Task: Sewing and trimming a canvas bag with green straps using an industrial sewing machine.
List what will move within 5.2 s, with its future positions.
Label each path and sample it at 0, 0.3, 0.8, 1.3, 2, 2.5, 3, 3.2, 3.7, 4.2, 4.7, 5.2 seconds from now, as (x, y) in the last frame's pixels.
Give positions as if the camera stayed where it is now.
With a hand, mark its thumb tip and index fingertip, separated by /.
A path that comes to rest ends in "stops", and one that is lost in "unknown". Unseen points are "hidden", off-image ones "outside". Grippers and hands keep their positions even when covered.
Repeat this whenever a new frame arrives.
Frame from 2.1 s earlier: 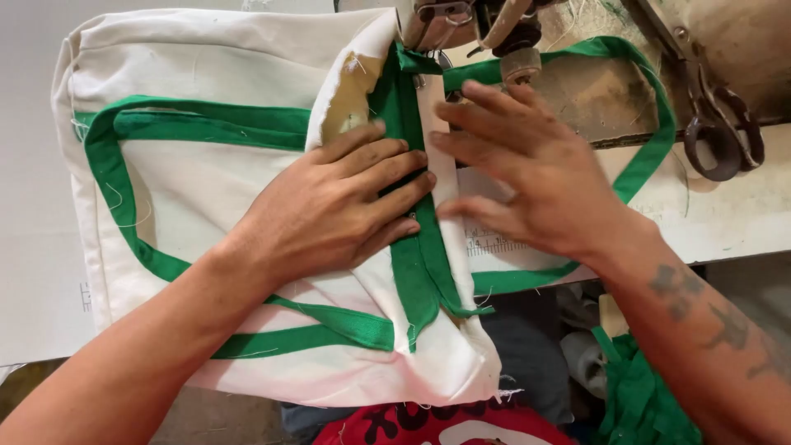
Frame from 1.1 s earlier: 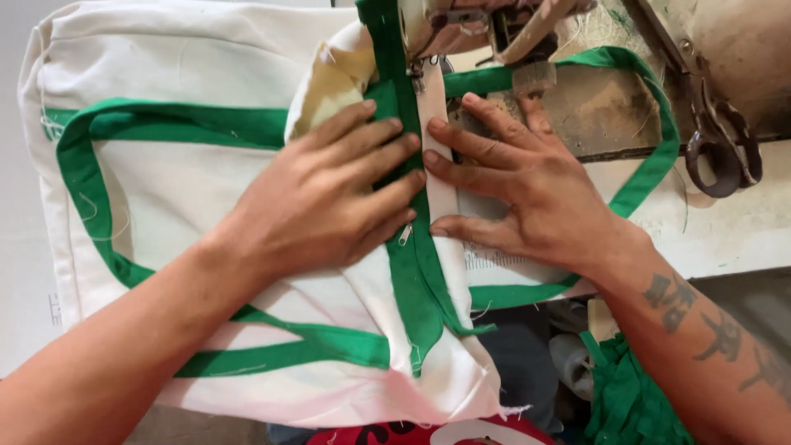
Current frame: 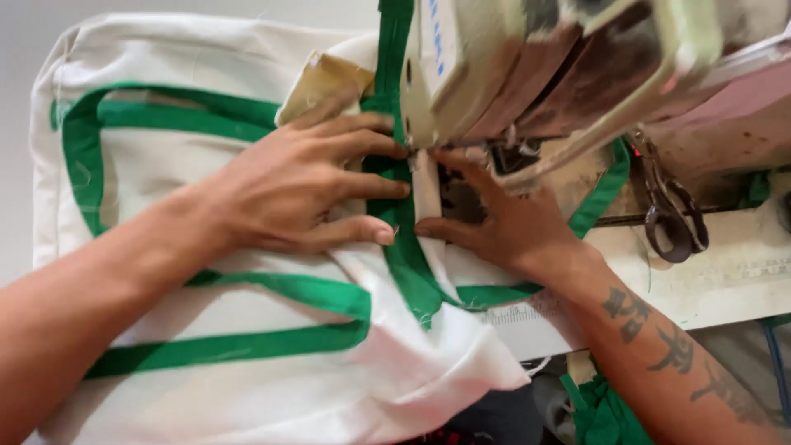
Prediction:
white canvas bag with green straps: (253, 235) (219, 360) (259, 307) (282, 294) (277, 302) (273, 302) (264, 285) (265, 295) (271, 290) (287, 287) (278, 283) (273, 296)
left hand: (387, 238)/(404, 191) outside (370, 386)/(359, 294) (384, 356)/(413, 326) (397, 362)/(432, 328) (410, 365)/(423, 334) (403, 370)/(428, 336) (422, 372)/(433, 327) (414, 323)/(438, 301) (401, 390)/(401, 381) (428, 342)/(414, 327) (411, 262)/(401, 246)
right hand: (424, 228)/(439, 153) (505, 437)/(435, 318) outside (495, 377)/(506, 422) (507, 381)/(472, 387) (466, 369)/(484, 386) (432, 386)/(447, 379) (437, 389)/(444, 379) (441, 384)/(452, 377) (438, 386)/(452, 382) (443, 381)/(456, 382) (451, 376)/(474, 391)

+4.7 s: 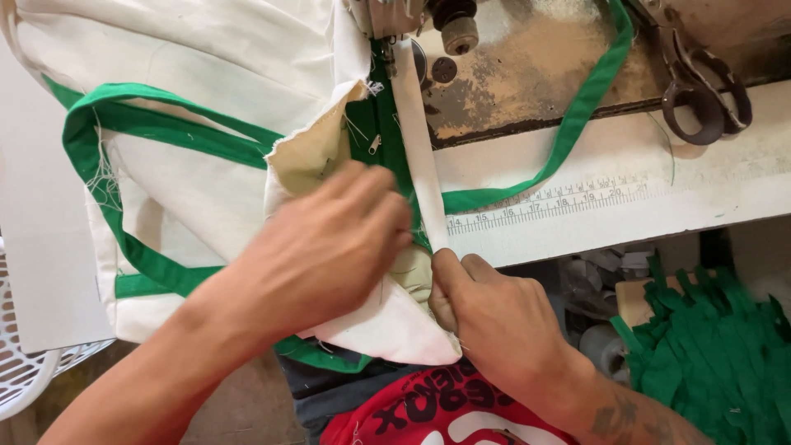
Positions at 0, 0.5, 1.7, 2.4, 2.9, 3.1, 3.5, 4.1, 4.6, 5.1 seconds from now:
white canvas bag with green straps: (241, 167) (236, 176) (238, 177) (233, 182) (227, 187) (233, 189) (239, 184) (252, 169) (250, 174) (239, 173)
large metal scissors with dark handles: (681, 47) (681, 47) (648, 258) (600, 297) (612, 318) (707, 203) (691, 98) stops
left hand: (403, 232)/(394, 225) (387, 162)/(374, 145) (347, 117)/(342, 115) (339, 122)/(324, 138) (385, 364)/(381, 343) (400, 220)/(387, 208) (433, 369)/(421, 355) (424, 265)/(408, 242) (401, 259)/(416, 225) (394, 261)/(407, 239)
right hand: (440, 287)/(453, 287) (443, 277)/(467, 291) (697, 253)/(680, 310) (747, 335)/(620, 289) (682, 403)/(642, 315) (706, 288)/(716, 215) (684, 186)/(699, 128) (452, 265)/(474, 273) (450, 275)/(465, 286) (439, 285)/(439, 288)

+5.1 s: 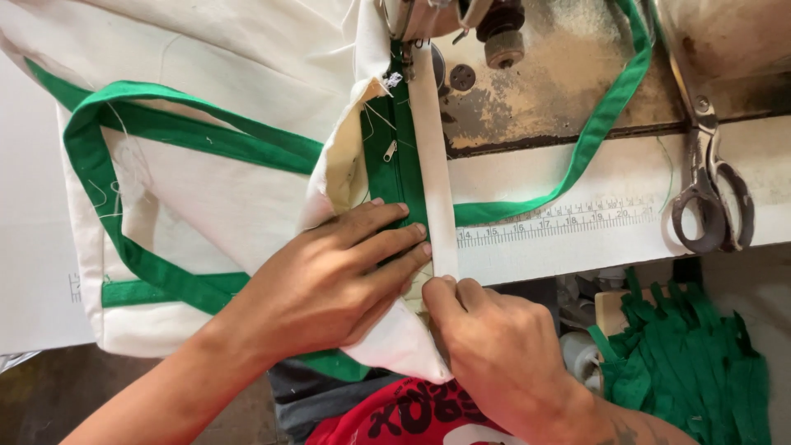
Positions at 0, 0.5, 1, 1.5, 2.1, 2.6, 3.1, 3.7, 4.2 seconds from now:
white canvas bag with green straps: (253, 173) (249, 157) (246, 154) (245, 159) (244, 163) (241, 156) (236, 124) (216, 55) (208, 41)
left hand: (412, 274)/(424, 250) (400, 253)/(425, 214) (400, 252)/(429, 213) (412, 261)/(436, 212) (414, 263)/(424, 222) (404, 242)/(421, 205) (397, 221)/(421, 183) (384, 156)/(413, 115) (345, 247)/(356, 197)
right hand: (448, 296)/(447, 299) (439, 304)/(442, 309) (450, 304)/(453, 314) (445, 236)/(439, 152) (437, 252)/(429, 162) (439, 253)/(422, 176) (435, 234)/(418, 150) (431, 176)/(412, 92) (427, 154)/(416, 65)

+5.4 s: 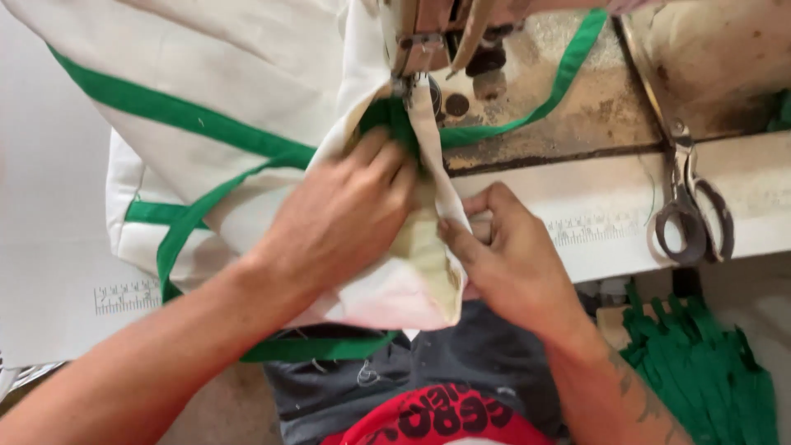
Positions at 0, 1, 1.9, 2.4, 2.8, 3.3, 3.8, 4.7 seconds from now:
white canvas bag with green straps: (266, 155) (253, 152) (258, 145) (256, 146) (253, 148) (250, 146) (241, 106) (210, 232)
left hand: (407, 187)/(412, 165) (393, 223)/(408, 208) (414, 224)/(423, 182) (405, 200)/(408, 162) (398, 208)/(405, 168) (396, 213)/(412, 169) (388, 163)/(404, 126) (420, 419)/(412, 423)
right hand: (443, 224)/(460, 223) (432, 257)/(439, 231) (428, 220)/(429, 170) (427, 234)/(418, 185) (427, 238)/(418, 186) (427, 238)/(416, 186) (424, 192)/(412, 146) (459, 262)/(406, 240)

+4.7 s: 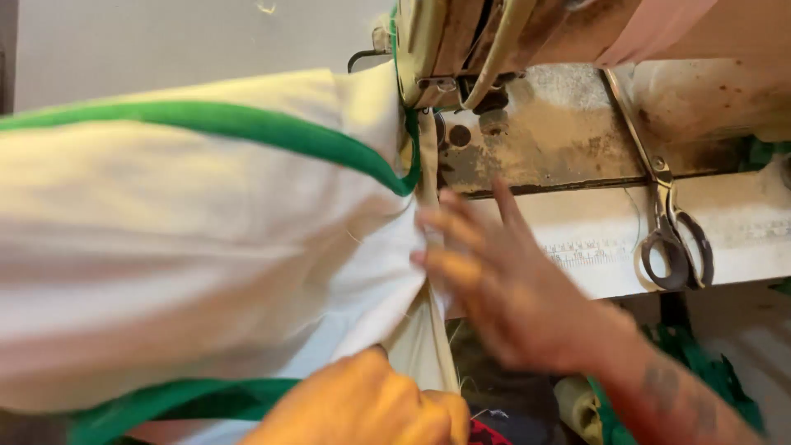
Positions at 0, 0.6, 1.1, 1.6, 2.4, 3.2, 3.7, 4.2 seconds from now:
white canvas bag with green straps: (235, 247) (262, 211) (255, 229) (256, 231) (248, 227) (255, 218) (255, 183) (249, 153)
left hand: (428, 433)/(421, 436) (370, 216)/(354, 175) (383, 238)/(395, 229) (420, 270)/(410, 191) (417, 247)/(424, 177) (414, 248)/(428, 186) (409, 220)/(427, 162) (403, 241)/(417, 159)
right hand: (466, 281)/(420, 259) (465, 361)/(472, 340) (482, 253)/(490, 199) (454, 238)/(481, 246) (448, 227)/(479, 230) (431, 230)/(424, 174) (432, 199)/(425, 142) (455, 172)/(473, 115)

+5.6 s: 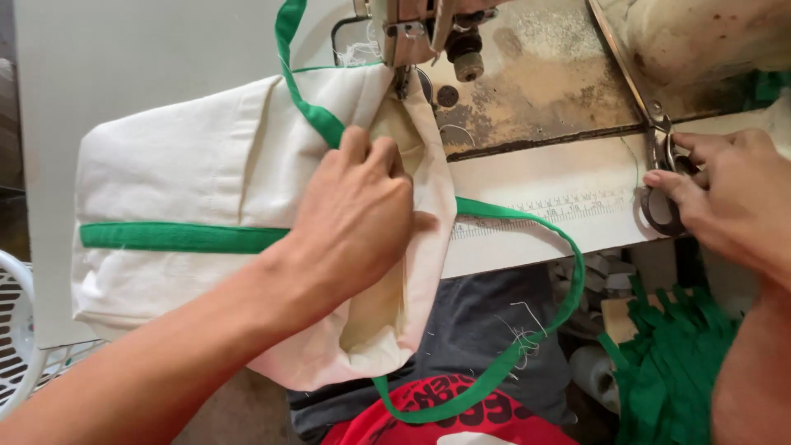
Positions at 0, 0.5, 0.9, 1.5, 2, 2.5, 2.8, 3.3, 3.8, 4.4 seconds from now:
white canvas bag with green straps: (266, 222) (260, 229) (268, 219) (269, 235) (274, 237) (306, 250) (294, 233) (278, 200) (280, 211) (312, 230)
large metal scissors with dark handles: (660, 127) (672, 249) (520, 404) (521, 419) (677, 214) (618, 85) stops
left hand: (441, 234)/(389, 203) (383, 200)/(364, 215) (399, 216)/(378, 225) (405, 245)/(379, 251) (316, 375)/(391, 332) (358, 342)/(387, 352) (234, 206)/(217, 169) (426, 224)/(418, 152) (376, 212)/(380, 210) (380, 211)/(380, 220)
right hand: (650, 173)/(682, 135) (691, 316)/(686, 243) (561, 407)/(606, 409) outside/(598, 438) (677, 253)/(682, 201) (477, 229)/(494, 228) (455, 202)/(498, 216) (464, 210)/(484, 246) (392, 335)/(409, 321) (458, 379)/(477, 340)

